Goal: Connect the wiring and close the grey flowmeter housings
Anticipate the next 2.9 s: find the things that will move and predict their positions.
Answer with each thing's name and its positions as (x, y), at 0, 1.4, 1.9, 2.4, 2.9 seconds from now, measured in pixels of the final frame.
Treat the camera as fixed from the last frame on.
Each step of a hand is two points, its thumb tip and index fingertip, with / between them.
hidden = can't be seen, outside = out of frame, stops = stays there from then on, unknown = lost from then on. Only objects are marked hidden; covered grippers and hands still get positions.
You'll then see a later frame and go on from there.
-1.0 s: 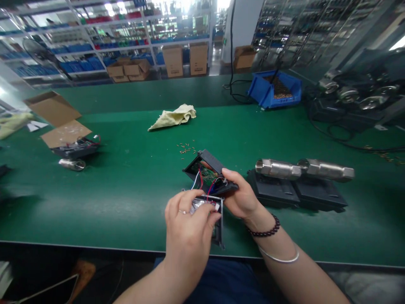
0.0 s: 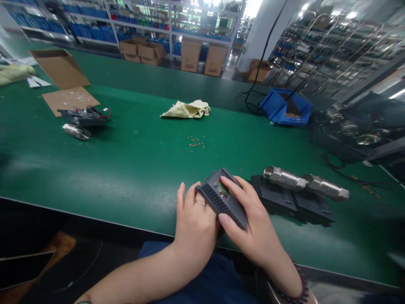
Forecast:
grey flowmeter housing with steel pipe fitting: (220, 203) (219, 209) (213, 218) (204, 251) (205, 210)
left hand: (214, 206)/(216, 190) (210, 224)/(198, 196) (198, 211)/(206, 189) (190, 279)/(195, 225) (183, 215)/(200, 209)
right hand: (222, 212)/(221, 180) (215, 222)/(214, 190) (208, 237)/(206, 204) (212, 283)/(207, 237) (225, 222)/(213, 208)

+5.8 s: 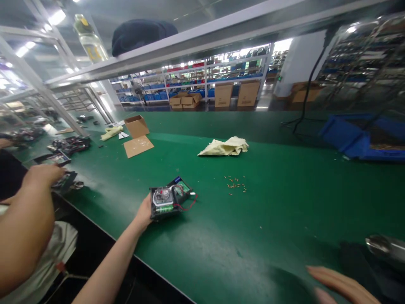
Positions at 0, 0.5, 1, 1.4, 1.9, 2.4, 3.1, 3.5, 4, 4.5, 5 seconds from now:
grey flowmeter housing with steel pipe fitting: (170, 199) (235, 293) (258, 259) (298, 265) (364, 297) outside outside (375, 303) (338, 276) (350, 284) (349, 300)
left hand: (170, 201)/(166, 193) (210, 258)/(213, 237) (234, 263)/(219, 239) (217, 257)/(219, 239) (295, 235)/(297, 236) (308, 257)/(319, 283) (316, 279)/(343, 301) (325, 282)/(310, 280) (303, 301)/(305, 287) (314, 293)/(315, 291) (308, 301)/(285, 256)

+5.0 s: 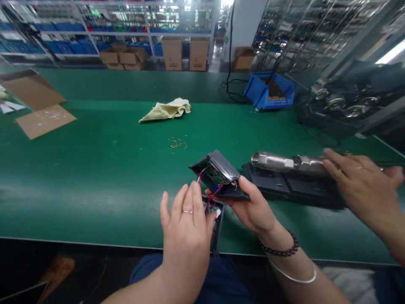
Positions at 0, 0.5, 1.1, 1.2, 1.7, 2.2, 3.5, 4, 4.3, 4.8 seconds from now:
grey flowmeter housing with steel pipe fitting: (214, 194) (209, 201) (205, 217) (204, 223) (203, 225) (206, 217) (200, 241) (197, 241) (202, 243) (199, 209)
left hand: (210, 208)/(198, 186) (217, 216)/(216, 199) (200, 232)/(178, 207) (200, 240)/(175, 202) (200, 248)/(176, 191) (206, 241)/(185, 187) (191, 235)/(188, 194) (191, 249)/(182, 201) (188, 244)/(181, 199) (178, 220)/(192, 204)
right hand: (236, 176)/(214, 176) (222, 205)/(214, 178) (211, 236)/(215, 193) (207, 245)/(210, 201) (204, 243)/(202, 208) (208, 232)/(207, 197) (207, 268)/(210, 215) (205, 229)/(204, 237) (240, 210)/(235, 204) (220, 222)/(206, 208)

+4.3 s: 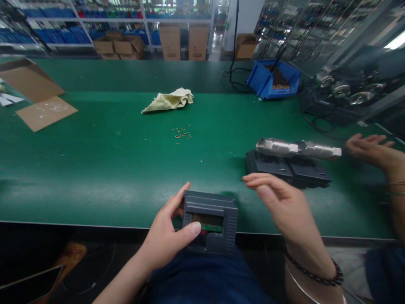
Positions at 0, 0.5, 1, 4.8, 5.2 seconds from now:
grey flowmeter housing with steel pipe fitting: (210, 222) (206, 193) (207, 194) hidden hidden
left hand: (198, 222)/(188, 185) (186, 204)/(199, 187) (194, 209)/(205, 202) outside outside
right hand: (246, 190)/(240, 186) (226, 205)/(213, 191) (212, 210)/(208, 196) unknown

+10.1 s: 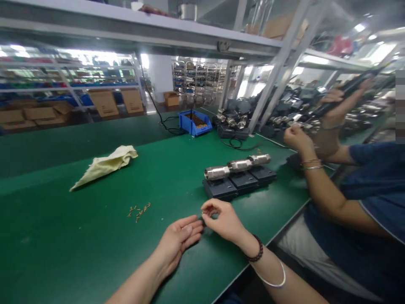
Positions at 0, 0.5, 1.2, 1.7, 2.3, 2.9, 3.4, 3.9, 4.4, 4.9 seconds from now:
right hand: (206, 212)/(204, 215) (241, 191)/(238, 193) (239, 194)/(235, 196) (238, 193)/(236, 195) (239, 191)/(235, 194) (240, 193)/(234, 192) (237, 203)/(229, 197) (198, 230)/(193, 229) (233, 198)/(229, 199) (243, 188)/(239, 188)

